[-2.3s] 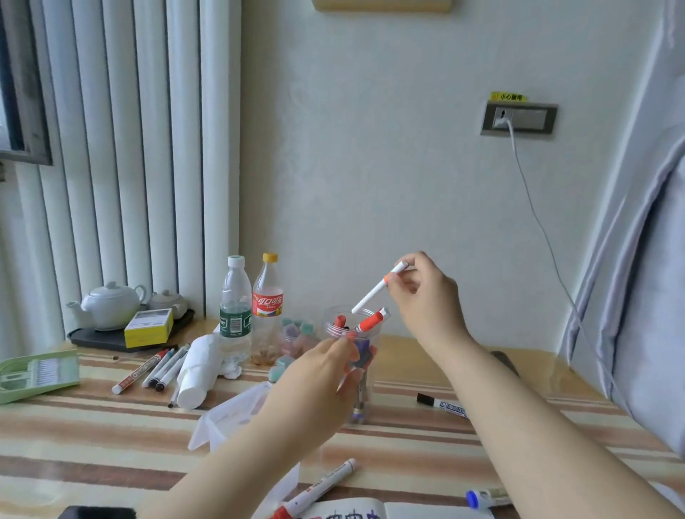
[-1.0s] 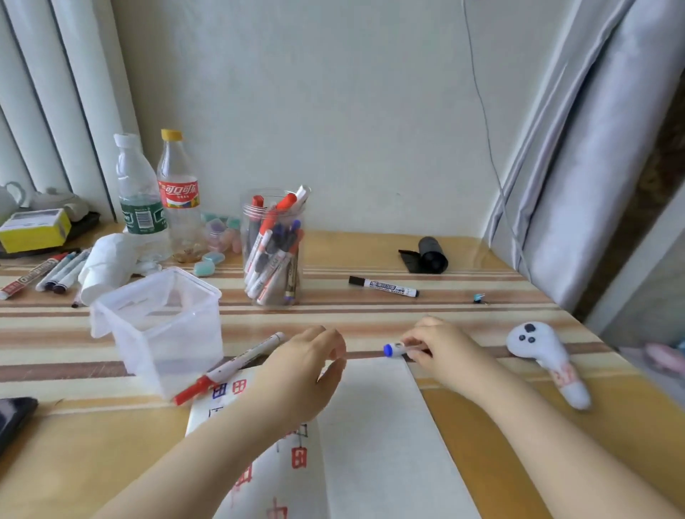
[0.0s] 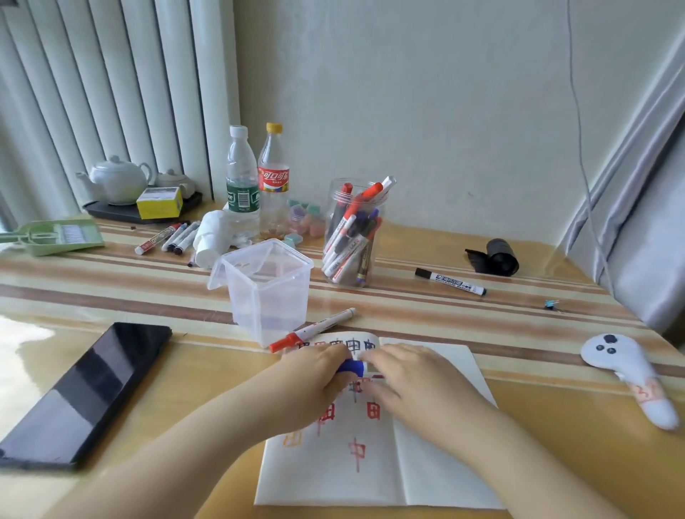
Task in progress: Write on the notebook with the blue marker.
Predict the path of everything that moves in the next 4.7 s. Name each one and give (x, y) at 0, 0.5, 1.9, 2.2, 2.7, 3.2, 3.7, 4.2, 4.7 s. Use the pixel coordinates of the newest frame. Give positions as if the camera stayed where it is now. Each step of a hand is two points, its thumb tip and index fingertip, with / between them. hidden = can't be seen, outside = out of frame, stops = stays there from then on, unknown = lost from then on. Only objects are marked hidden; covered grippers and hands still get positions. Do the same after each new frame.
blue whiteboard marker: (369, 369) (354, 399) (403, 401) (403, 382) (351, 424) (361, 430) (365, 433) (369, 433) (373, 431)
blue marker cap: hidden hidden (282, 363) (294, 370) (277, 379) (278, 386) stops
left hand: (355, 363)/(347, 368) (350, 393)/(340, 409) (297, 362)/(286, 380) (307, 369)/(303, 376) (290, 373)/(292, 389) (291, 384)/(293, 397) (291, 384)/(287, 402) (290, 383)/(297, 393) (289, 382)/(297, 393)
right hand: (357, 373)/(354, 353) (339, 392)/(327, 358) (382, 363)/(365, 321) (377, 392)/(355, 362) (315, 411)/(326, 434) (319, 412)/(342, 433) (322, 414)/(345, 433) (326, 415)/(348, 440) (333, 423)/(354, 440)

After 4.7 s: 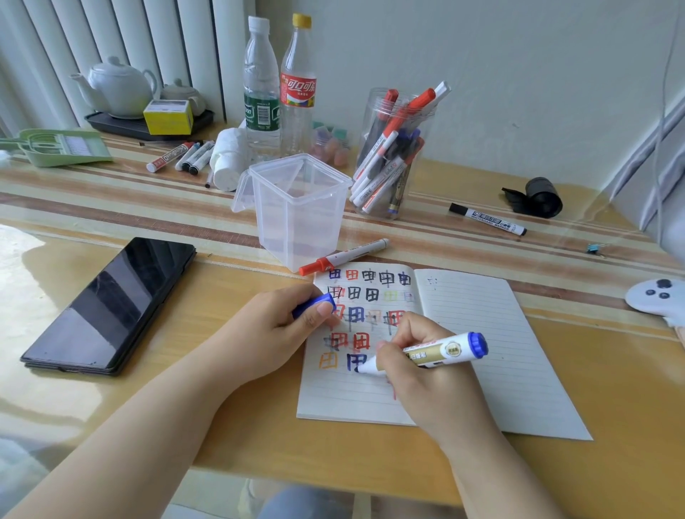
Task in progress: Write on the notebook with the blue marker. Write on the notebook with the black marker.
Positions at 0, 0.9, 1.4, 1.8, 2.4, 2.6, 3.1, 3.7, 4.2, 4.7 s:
blue whiteboard marker: (422, 355) (423, 299) (398, 294) (411, 265) (423, 217) (451, 178) (310, 182) (306, 209) stops
blue marker cap: (315, 306) (323, 308) (332, 311) (356, 283) (429, 207) (485, 142) (316, 160) (330, 189) stops
black whiteboard marker: (487, 219) (487, 219) (487, 219) (487, 219) (487, 219) (487, 219) (487, 219) (487, 219) (472, 223) (443, 288)
black marker cap: (458, 209) (458, 209) (458, 209) (458, 209) (458, 209) (458, 209) (458, 209) (458, 209) (456, 213) (435, 280)
left hand: (334, 301)/(337, 315) (340, 314)/(347, 304) (352, 312)/(343, 321) (390, 277)/(366, 293) (439, 212)/(418, 203) (416, 211)/(408, 207) (356, 237)/(358, 237) (432, 252)/(432, 254) (421, 246)/(424, 248) (439, 272)/(427, 276)
right hand: (380, 345)/(401, 363) (375, 281)/(392, 303) (355, 284)/(381, 303) (362, 246)/(378, 275) (421, 213)/(432, 189) (462, 155)/(490, 114) (313, 152)/(311, 140) (492, 218)/(491, 200) (471, 212)/(469, 212) (444, 282)/(428, 278)

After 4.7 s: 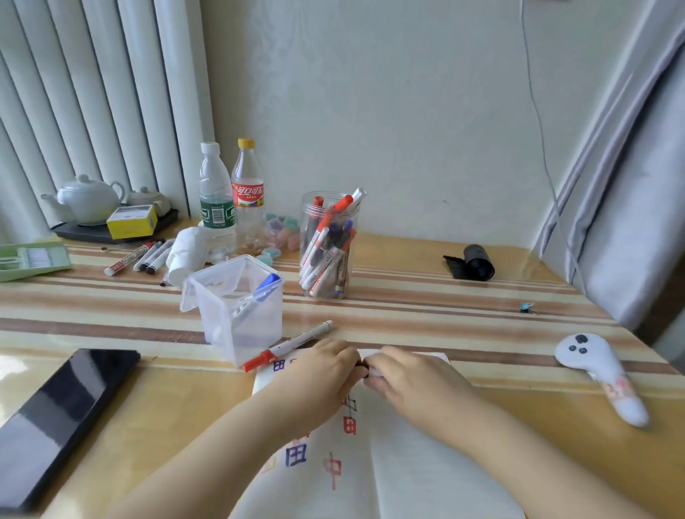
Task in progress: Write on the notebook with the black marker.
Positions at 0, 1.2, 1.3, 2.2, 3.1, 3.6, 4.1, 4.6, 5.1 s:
black whiteboard marker: (374, 370) (375, 389) (385, 416) (354, 441) (372, 444) (383, 444) (376, 443) (403, 371) (380, 374)
black marker cap: (361, 366) (271, 399) (274, 391) (319, 378) (315, 387) (313, 387) (312, 387) (312, 368) (309, 389)
left hand: (366, 357)/(360, 359) (282, 407)/(263, 422) (283, 397)/(270, 410) (323, 380)/(330, 370) (320, 389)/(322, 375) (321, 388)/(321, 380) (322, 388)/(330, 372) (319, 372)/(324, 370) (313, 401)/(306, 415)
right hand: (364, 369)/(359, 362) (357, 387)/(351, 351) (361, 385)/(347, 348) (318, 423)/(337, 449) (324, 422)/(350, 444) (338, 432)/(369, 452) (332, 429)/(355, 450) (359, 354)/(378, 378) (327, 365)/(363, 390)

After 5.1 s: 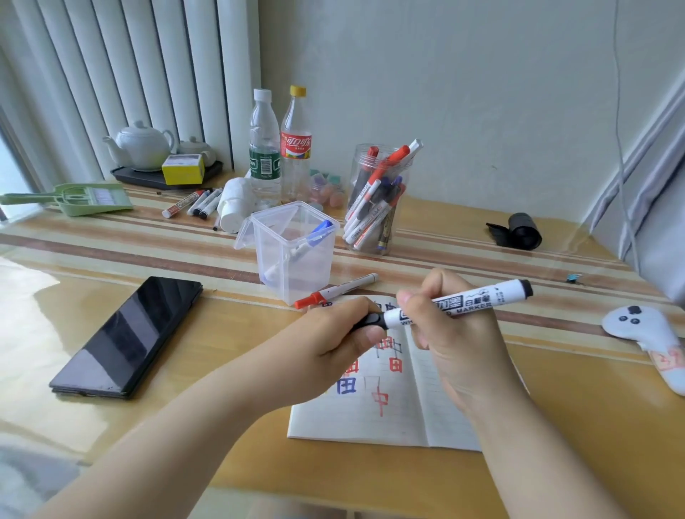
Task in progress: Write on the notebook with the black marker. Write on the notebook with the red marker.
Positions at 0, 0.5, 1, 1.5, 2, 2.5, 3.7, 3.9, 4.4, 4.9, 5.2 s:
black whiteboard marker: (449, 305) (184, 290) outside outside hidden hidden hidden hidden hidden hidden hidden
black marker cap: (370, 321) (74, 348) hidden hidden hidden hidden hidden hidden hidden hidden hidden
red whiteboard marker: (337, 290) (337, 290) (331, 291) (324, 291) (318, 292) (337, 290) (387, 331) (378, 331) (387, 328) (402, 327) (403, 329)
left hand: (382, 325)/(370, 340) (98, 356)/(123, 346) outside outside (259, 272)/(268, 256) (326, 291)/(328, 276) (377, 331)/(375, 329) (372, 334)/(359, 334) (378, 330)/(382, 321) (378, 318)/(380, 318) (379, 312)/(376, 316)
right hand: (397, 294)/(433, 318) (91, 296)/(138, 330) outside outside (311, 287)/(299, 281) (330, 286)/(325, 278) (384, 323)/(378, 326) (385, 328)/(379, 334) (385, 326)/(372, 315) (386, 321)/(383, 325) (385, 322)/(375, 323)

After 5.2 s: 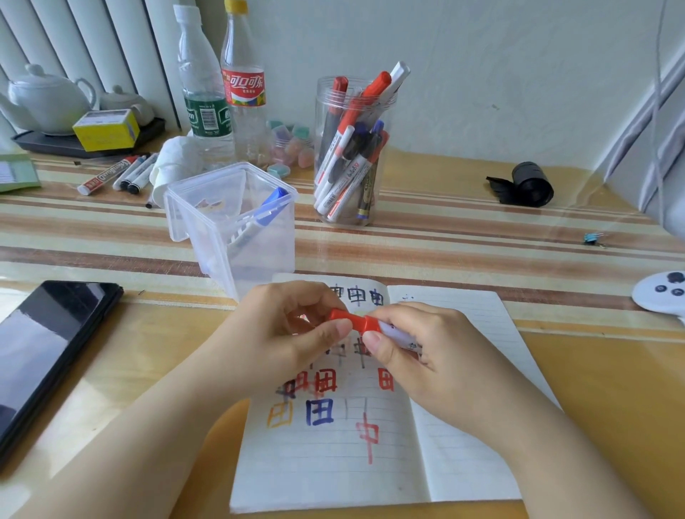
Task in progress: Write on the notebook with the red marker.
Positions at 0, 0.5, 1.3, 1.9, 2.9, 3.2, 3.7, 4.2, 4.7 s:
red whiteboard marker: (391, 333) (379, 334) (371, 289) (364, 319) (353, 340) (352, 338) (376, 336) (415, 318) (397, 321)
left hand: (354, 323)/(352, 322) (361, 339)/(362, 329) (333, 303)/(334, 289) (344, 328)/(342, 310) (355, 340)/(328, 354) (355, 338)/(324, 349) (354, 337)/(345, 318) (346, 329)/(333, 299) (356, 324)/(353, 313)
right hand: (364, 333)/(353, 327) (358, 342)/(366, 344) (434, 307)/(441, 285) (371, 336)/(370, 327) (341, 347)/(368, 350) (345, 337)/(364, 344) (361, 339)/(349, 320) (392, 329)/(383, 321) (374, 328)/(361, 308)

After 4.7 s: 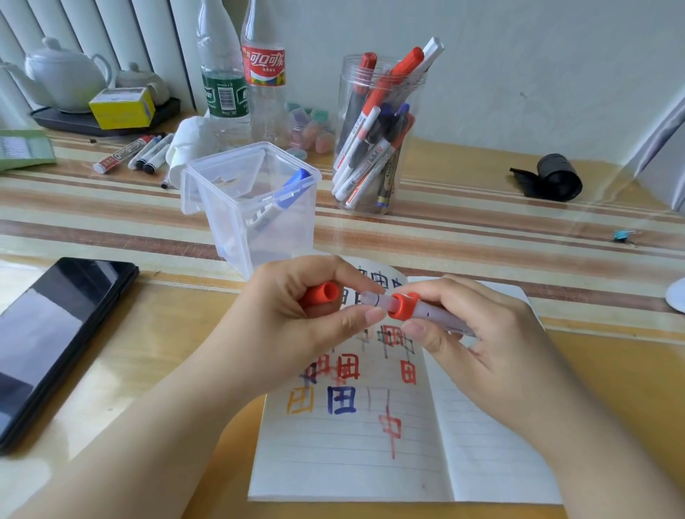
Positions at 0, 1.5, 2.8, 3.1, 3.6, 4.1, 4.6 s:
red whiteboard marker: (424, 312) (404, 324) outside hidden outside hidden hidden
lined notebook: (428, 380) (428, 380) (428, 380) (428, 380) (428, 380) (428, 380) (451, 396)
left hand: (387, 313)/(382, 302) (388, 326)/(377, 319) outside unknown
right hand: (403, 319)/(387, 297) (390, 327)/(395, 318) outside unknown

